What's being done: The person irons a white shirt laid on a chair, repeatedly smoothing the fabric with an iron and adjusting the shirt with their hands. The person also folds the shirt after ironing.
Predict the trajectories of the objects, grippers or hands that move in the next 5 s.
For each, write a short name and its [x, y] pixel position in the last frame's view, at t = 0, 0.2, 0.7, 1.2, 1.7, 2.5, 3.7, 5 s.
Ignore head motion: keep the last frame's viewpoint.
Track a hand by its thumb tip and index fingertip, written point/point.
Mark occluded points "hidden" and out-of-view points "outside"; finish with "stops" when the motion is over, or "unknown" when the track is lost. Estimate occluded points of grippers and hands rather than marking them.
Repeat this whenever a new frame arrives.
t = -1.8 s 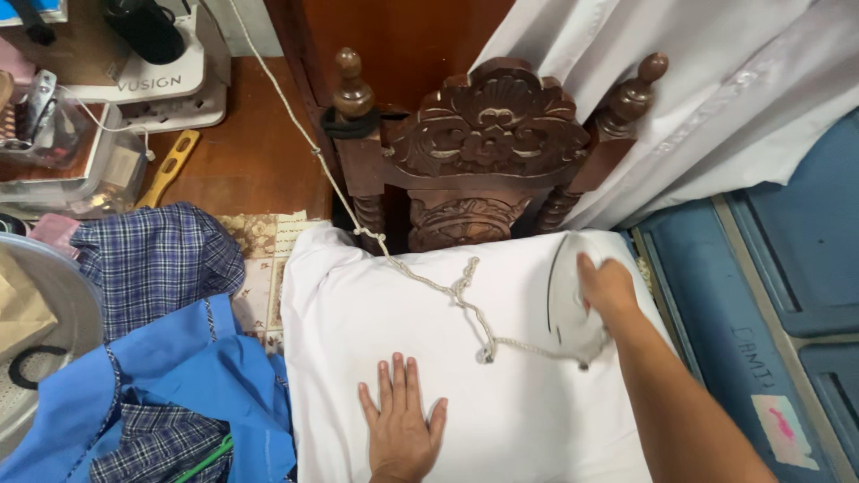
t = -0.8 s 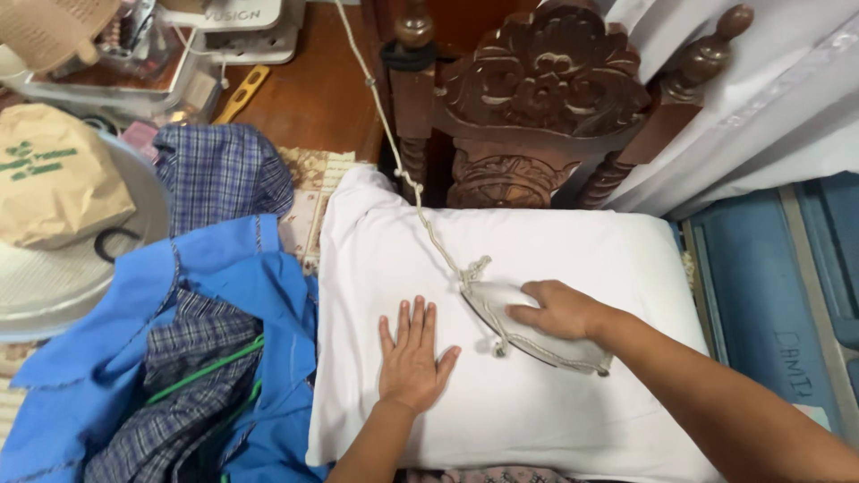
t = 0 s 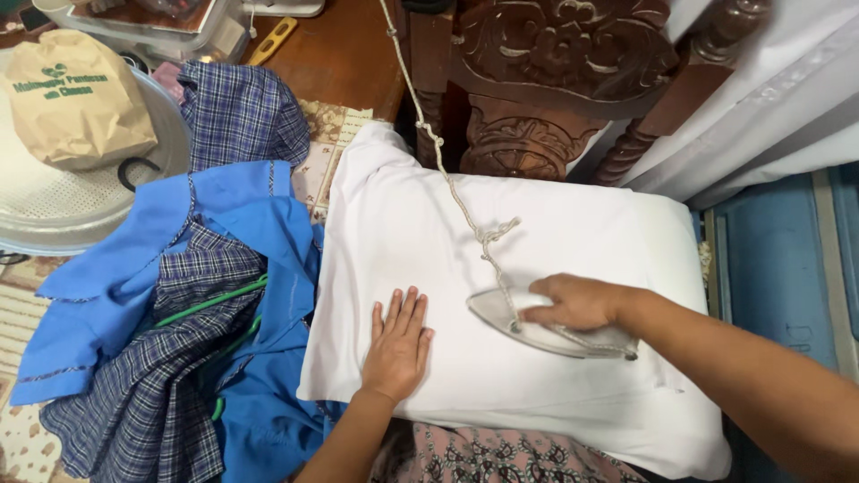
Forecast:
white electric iron with cord: [548, 323] [528, 341] [523, 330] [528, 332] [520, 361] [510, 387] [511, 365] [623, 275]
left hand: [430, 332]/[421, 296] [422, 328]/[420, 298] [425, 327]/[417, 299] [420, 327]/[415, 299] [416, 320]/[416, 300] [412, 300]/[407, 291] [425, 312]/[419, 296] [485, 339]/[475, 286]
right hand: [521, 316]/[529, 294] [508, 343]/[509, 321] [532, 346]/[520, 294] [561, 311]/[563, 279] [506, 387]/[525, 359] [495, 410]/[496, 378] [493, 373]/[513, 350] [615, 246]/[651, 261]

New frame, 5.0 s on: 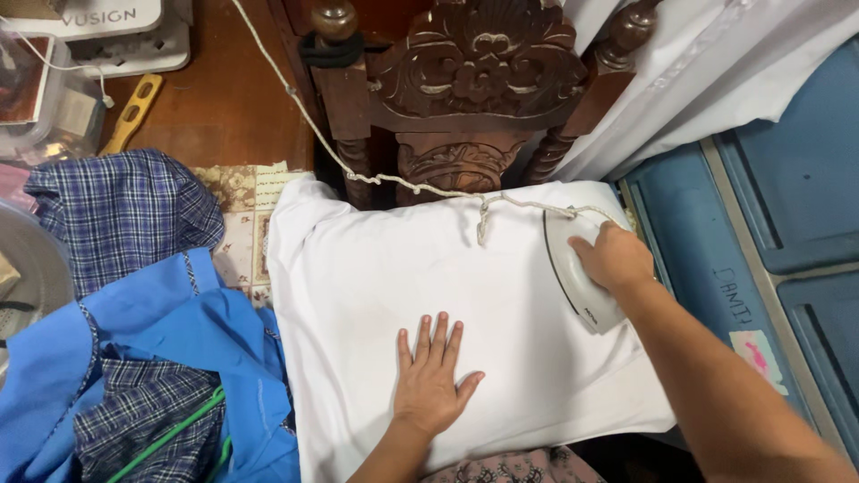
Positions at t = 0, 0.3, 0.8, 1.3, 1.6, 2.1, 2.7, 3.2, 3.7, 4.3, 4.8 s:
white electric iron with cord: [585, 268] [602, 339] [590, 245] [620, 325] [600, 348] [605, 358] [584, 376] [622, 308] [583, 308] [513, 283] [534, 396]
left hand: [481, 373]/[455, 323] [482, 372]/[457, 322] [483, 374]/[458, 324] [481, 374]/[459, 324] [479, 373]/[458, 324] [479, 375]/[459, 326] [481, 373]/[462, 325] [481, 372]/[462, 325] [480, 377]/[459, 331] [476, 438]/[445, 389] [379, 435]/[336, 411]
right hand: [572, 244]/[605, 248] [588, 312]/[623, 318] [576, 224]/[606, 215] [614, 354]/[612, 318] [607, 383]/[611, 352] [609, 394]/[617, 364] [583, 414]/[599, 388] [604, 293]/[631, 270] [564, 297]/[586, 269] [491, 270]/[515, 249] [528, 421]/[530, 385]

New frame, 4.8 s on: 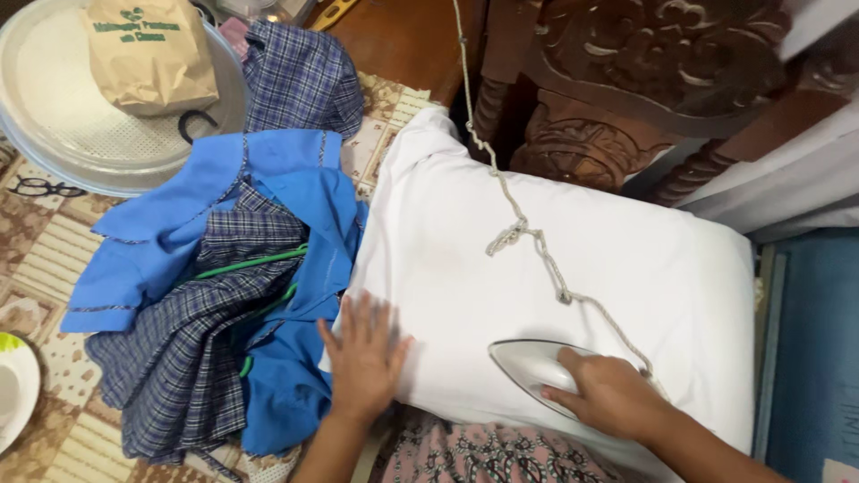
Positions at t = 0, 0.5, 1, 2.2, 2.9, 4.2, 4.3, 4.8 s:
white electric iron with cord: [561, 378] [485, 359] [560, 253] [519, 366] [616, 369] [525, 227] [465, 157] [387, 26]
white shirt: [526, 302] [518, 290] [513, 294] [530, 281] stops
left hand: [406, 340]/[380, 302] [337, 317]/[309, 279] [331, 318]/[310, 282] [417, 264]/[405, 229] [501, 330]/[491, 280] [482, 327]/[481, 287] [475, 312]/[482, 285] [486, 292]/[480, 264]
right hand: [544, 396]/[562, 369] [469, 394]/[479, 365] [550, 250]/[581, 232] [500, 396]/[509, 379] [600, 384]/[622, 367] [528, 224]/[548, 219] [484, 158]/[504, 147] [405, 41]/[423, 35]

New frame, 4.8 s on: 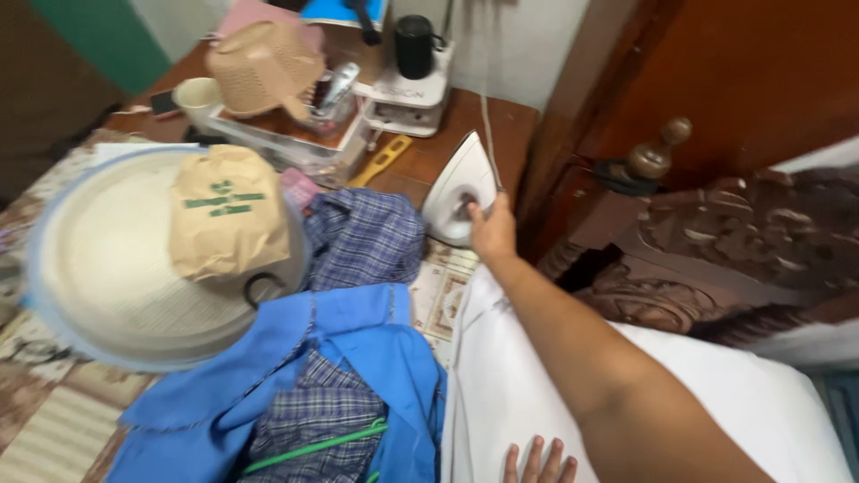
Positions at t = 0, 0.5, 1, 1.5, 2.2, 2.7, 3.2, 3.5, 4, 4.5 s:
white shirt: [604, 416] [604, 416] [604, 416] [635, 470] [753, 376] outside [645, 466] [646, 465] [643, 467] [639, 467]
left hand: [586, 477]/[575, 442] outside/[534, 448] outside/[457, 418] outside/[466, 443] [574, 323]/[558, 312] outside/[469, 480] [524, 467]/[470, 427] [527, 464]/[474, 434] [525, 462]/[482, 436] [534, 478]/[479, 441]
right hand: [471, 203]/[487, 198] [628, 398]/[658, 374] outside outside outside outside outside outside [803, 425]/[839, 419] [765, 308]/[778, 311]

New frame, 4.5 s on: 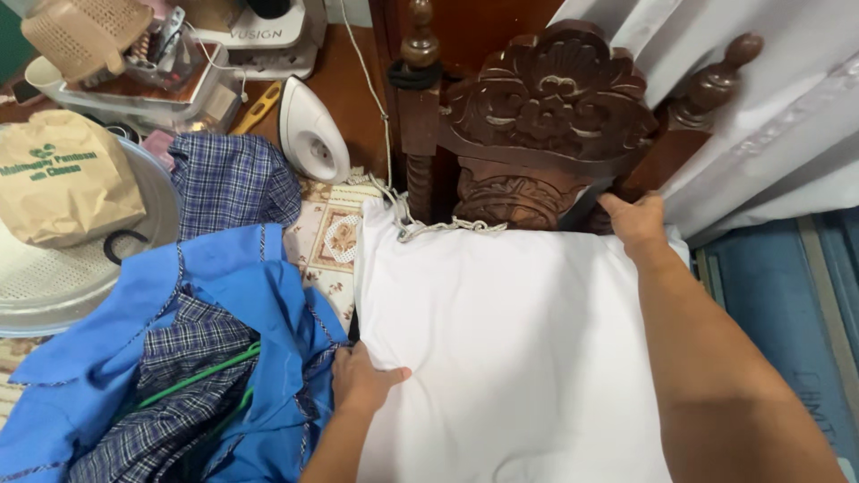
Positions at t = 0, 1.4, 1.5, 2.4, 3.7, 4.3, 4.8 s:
white shirt: [517, 356] [528, 356] [528, 357] [506, 352] [512, 373] [538, 364] [534, 379]
left hand: [408, 375]/[363, 354] [403, 359]/[384, 341] [400, 348]/[389, 333] [379, 330]/[378, 328] [361, 424]/[354, 420] [301, 431]/[317, 412] outside
right hand: [602, 193]/[618, 195] [675, 313]/[706, 352] [686, 310]/[702, 350] [656, 318]/[664, 349] [694, 423]/[709, 431] [841, 428]/[836, 429] outside

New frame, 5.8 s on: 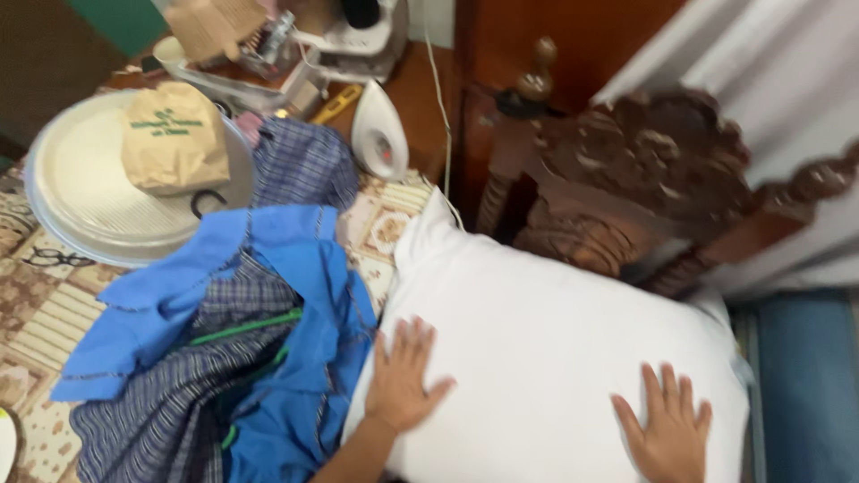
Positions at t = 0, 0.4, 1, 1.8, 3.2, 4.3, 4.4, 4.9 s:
white electric iron with cord: [378, 133] [378, 133] [378, 39] [630, 341] [482, 311] [468, 317] [501, 314] [517, 385]
left hand: [450, 377]/[426, 325] [472, 371]/[451, 322] [455, 328]/[454, 310] [461, 388]/[444, 330] [459, 407]/[436, 347] [448, 420]/[438, 363] [449, 417]/[435, 358] [435, 395]/[418, 347]
right hand: [618, 403]/[651, 370] [482, 254]/[497, 222] [396, 50]/[408, 49] [602, 337]/[634, 325] [470, 287]/[495, 293] [458, 296]/[486, 291] [486, 293]/[516, 289] [496, 380]/[519, 368]

